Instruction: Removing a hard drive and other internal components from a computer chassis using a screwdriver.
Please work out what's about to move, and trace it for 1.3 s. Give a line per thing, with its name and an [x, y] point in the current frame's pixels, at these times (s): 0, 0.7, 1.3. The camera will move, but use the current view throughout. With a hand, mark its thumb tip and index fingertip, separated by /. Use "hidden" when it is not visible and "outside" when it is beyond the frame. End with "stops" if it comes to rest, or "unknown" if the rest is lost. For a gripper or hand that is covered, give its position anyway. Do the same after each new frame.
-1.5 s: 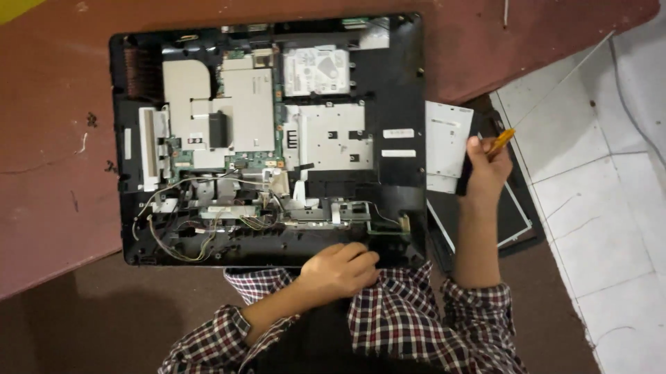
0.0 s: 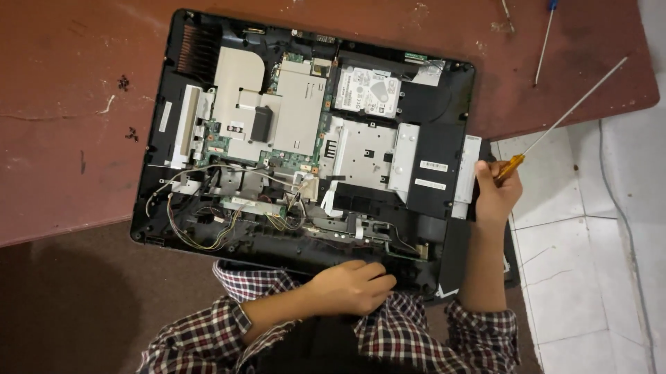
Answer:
orange-handled long screwdriver: [541, 138] [539, 145] [532, 170]
right hand: [481, 162]/[492, 175] [479, 159]/[493, 177] [490, 171]/[502, 186]

